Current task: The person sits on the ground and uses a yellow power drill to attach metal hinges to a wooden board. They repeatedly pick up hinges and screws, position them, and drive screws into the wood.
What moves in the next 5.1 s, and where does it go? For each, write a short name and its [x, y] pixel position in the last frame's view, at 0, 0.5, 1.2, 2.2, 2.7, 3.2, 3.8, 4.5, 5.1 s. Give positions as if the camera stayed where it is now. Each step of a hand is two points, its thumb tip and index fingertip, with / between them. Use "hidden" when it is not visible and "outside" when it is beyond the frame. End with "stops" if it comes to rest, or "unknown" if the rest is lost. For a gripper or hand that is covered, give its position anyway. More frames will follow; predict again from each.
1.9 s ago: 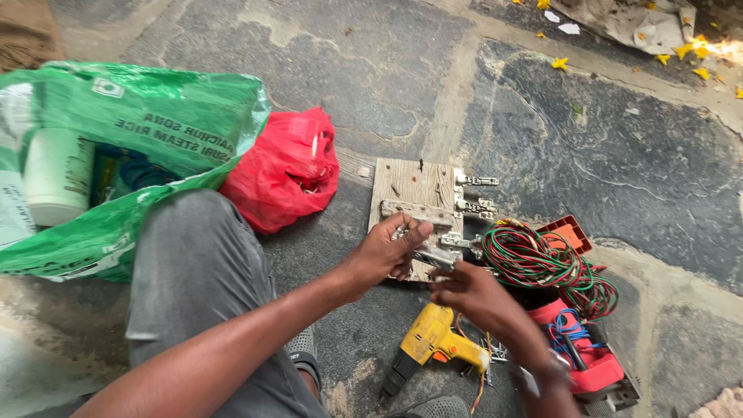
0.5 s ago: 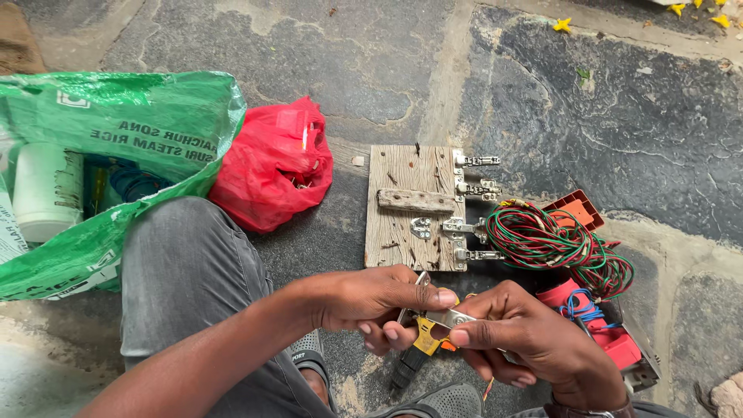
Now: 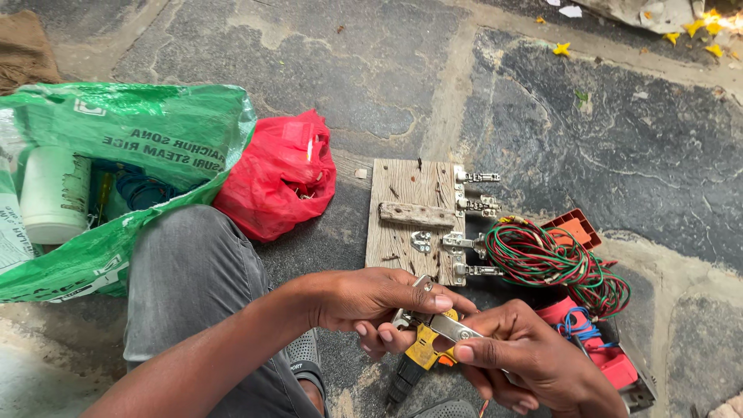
silver cabinet hinge: [440, 324] [439, 322] [446, 273] [420, 276] [421, 280] [424, 280] [424, 282] [445, 295] [439, 313]
left hand: [442, 293]/[469, 315] [430, 308]/[455, 307] [427, 251]/[407, 250] [441, 251]/[398, 256] [436, 237]/[394, 260] [439, 241]/[397, 257] [449, 291]/[408, 265] [456, 281]/[419, 284] [443, 289]/[426, 308]
right hand: [463, 347]/[457, 374] [456, 346]/[443, 365] [439, 296]/[443, 310] [400, 287]/[414, 298] [417, 304]/[415, 296] [422, 308]/[424, 294] [418, 304]/[425, 285] [443, 304]/[456, 281] [446, 333]/[460, 322]

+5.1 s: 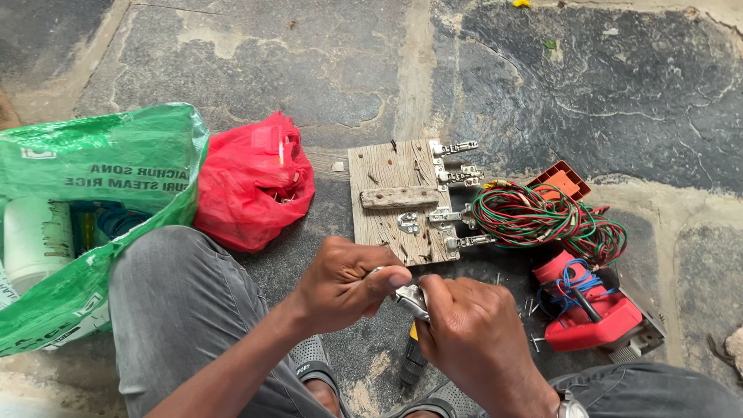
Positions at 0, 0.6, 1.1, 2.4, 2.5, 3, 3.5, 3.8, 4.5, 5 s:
silver cabinet hinge: [409, 297] [408, 338] [406, 295] [415, 295] [412, 297] [418, 288] [419, 277] [388, 232] [393, 273] [388, 268]
left hand: [401, 274]/[394, 294] [421, 352]/[425, 302] [411, 334]/[422, 271] [409, 326]/[391, 285] [410, 330]/[391, 288] [396, 310]/[386, 273] [375, 251]/[395, 234] [389, 217]/[402, 227] [400, 271]/[400, 273] [390, 267]/[388, 273]
right hand: [423, 315]/[433, 302] [426, 319]/[429, 268] [438, 304]/[430, 268] [428, 311]/[442, 277] [429, 312]/[444, 282] [438, 305]/[456, 271] [460, 297]/[423, 285] [462, 249]/[456, 249] [452, 288]/[466, 274] [460, 330]/[454, 297]

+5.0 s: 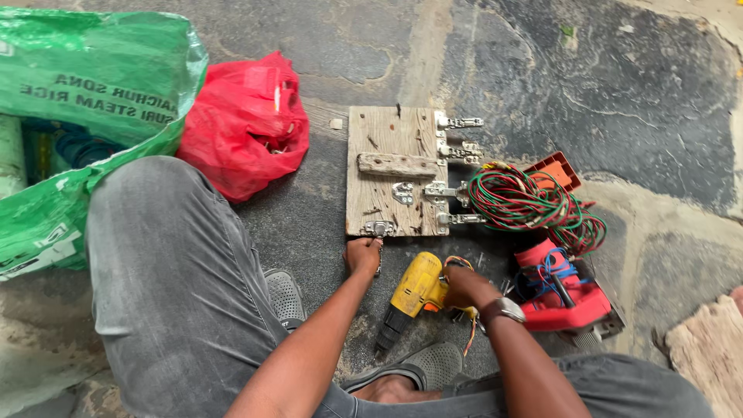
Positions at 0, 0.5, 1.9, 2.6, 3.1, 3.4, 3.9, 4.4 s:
yellow power drill: [419, 287] [423, 295] [495, 224] [485, 199] [471, 172] [477, 164] [489, 139] [561, 149]
left hand: [379, 241]/[376, 245] [390, 249]/[382, 246] [450, 217]/[475, 164] [441, 210]/[469, 157] [475, 131]/[470, 145] [472, 125]/[470, 138] [408, 203]/[410, 194] [413, 184]/[416, 184]
right hand: [446, 307]/[443, 275] [437, 313]/[446, 290] [444, 226]/[450, 216] [443, 217]/[447, 217] [442, 191]/[438, 200] [437, 190]/[434, 196] [439, 196]/[431, 199] [485, 225]/[480, 204]

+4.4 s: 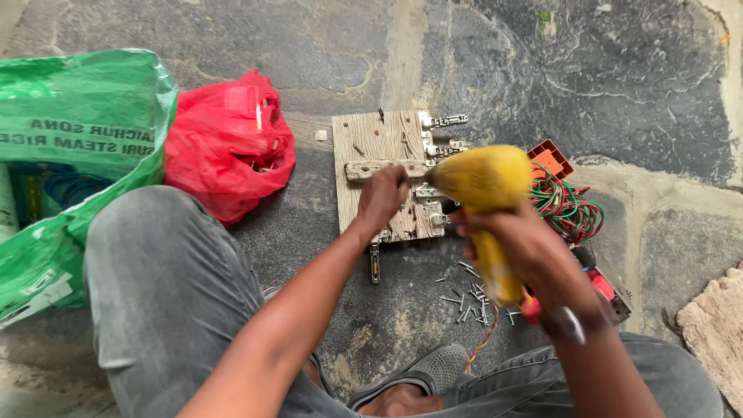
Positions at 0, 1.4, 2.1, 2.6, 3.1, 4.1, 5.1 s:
yellow power drill: [483, 192] [469, 261] [456, 256] [444, 250] [424, 253] [409, 223] [422, 212]
small metal screw: hidden [398, 174] [390, 223] [395, 228] hidden hidden hidden
left hand: [399, 185]/[402, 184] [388, 164]/[401, 165] [395, 233]/[398, 229] [395, 233]/[401, 229] [395, 229]/[402, 232] [389, 197]/[401, 191] [416, 186]/[428, 193]
right hand: [470, 224]/[464, 203] [449, 299]/[454, 268] [440, 284]/[438, 272] [429, 280]/[427, 265] [416, 281]/[424, 278] [410, 260]/[415, 248] [419, 250]/[421, 242]

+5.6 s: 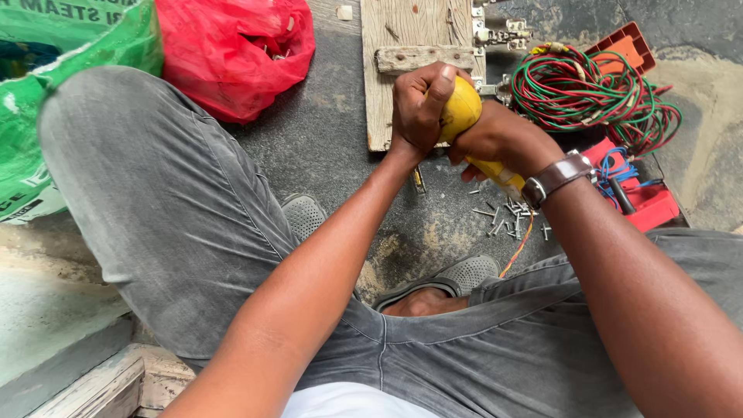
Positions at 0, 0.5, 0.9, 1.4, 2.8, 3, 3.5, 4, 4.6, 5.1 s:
silver cabinet hinge: [418, 176] [418, 176] [414, 160] [411, 160] [403, 151] stops
yellow power drill: [459, 113] [460, 109] [467, 118] [449, 119] outside outside [543, 129] [463, 161] [396, 203] [401, 206]
small metal screw: hidden hidden hidden hidden hidden hidden [411, 116] [402, 133] [394, 148] [393, 150]
left hand: [448, 74]/[467, 88] [386, 148]/[393, 158] [418, 168]/[417, 161] [424, 170]/[420, 160] [522, 222]/[520, 218] [507, 213]/[516, 206] [396, 110]/[409, 114] [396, 136]/[403, 132] [388, 146]/[400, 144] [387, 149]/[399, 146]
right hand: [451, 155]/[451, 146] [459, 152]/[454, 143] [462, 164]/[460, 152] [458, 166]/[460, 153] [690, 149]/[690, 124] [669, 157]/[665, 123] [514, 175]/[491, 163] [447, 206]/[449, 172] [403, 226]/[403, 166] [412, 227]/[411, 163]

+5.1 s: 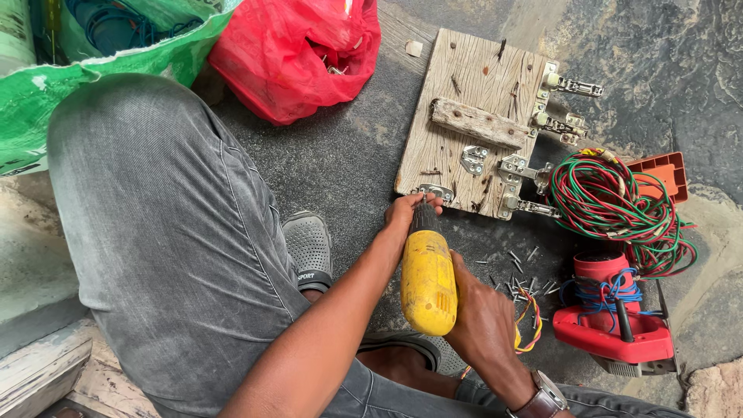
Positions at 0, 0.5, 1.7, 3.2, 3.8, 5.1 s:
yellow power drill: [428, 282] [431, 281] [493, 219] [511, 240] [528, 247] [532, 248]
left hand: [418, 196]/[431, 197] [419, 195]/[431, 198] [512, 194]/[508, 207] [399, 148]/[398, 142] [409, 191]/[417, 201] [400, 204]/[398, 212]
right hand: [433, 308]/[452, 244] [437, 305]/[452, 243] [474, 254]/[481, 228] [496, 279]/[496, 271] [504, 283]/[500, 267] [505, 286]/[503, 264]

